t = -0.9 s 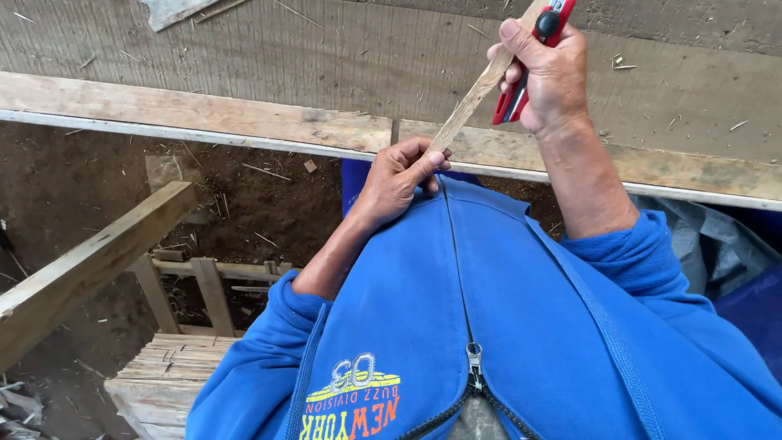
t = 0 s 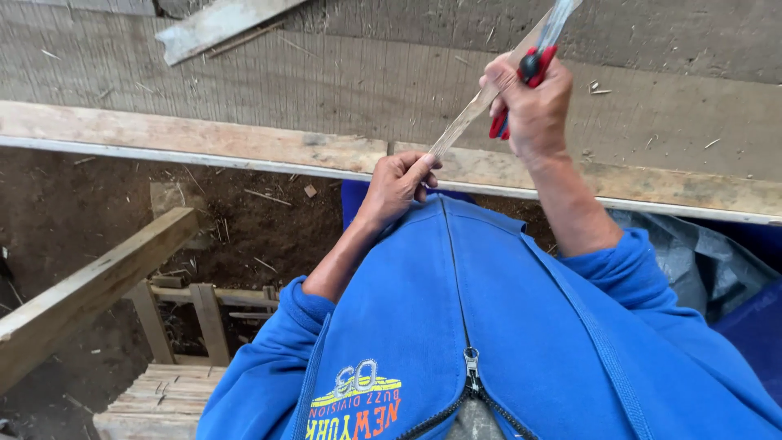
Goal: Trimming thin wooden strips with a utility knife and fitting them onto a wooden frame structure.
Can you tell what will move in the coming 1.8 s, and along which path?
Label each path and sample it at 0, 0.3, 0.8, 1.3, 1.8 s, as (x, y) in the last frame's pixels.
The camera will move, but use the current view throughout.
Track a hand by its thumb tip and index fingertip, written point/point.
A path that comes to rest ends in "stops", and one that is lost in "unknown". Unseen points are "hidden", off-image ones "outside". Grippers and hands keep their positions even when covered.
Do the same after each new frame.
red utility knife: (530, 67) (517, 92) (539, 36) (418, 124) (423, 124)
long thin wooden strip: (507, 71) (547, 53) (499, 43) hidden hidden
short wooden strip piece: hidden hidden (386, 168) (384, 128) (405, 151)
left hand: (432, 155)/(441, 169) (422, 161)/(429, 168) (385, 141)/(393, 140) (374, 124)/(378, 115) (385, 160)/(366, 123)
right hand: (490, 62)/(495, 72) (477, 90)/(489, 91) outside/(518, 21) (395, 134)/(394, 125) (417, 146)/(413, 143)

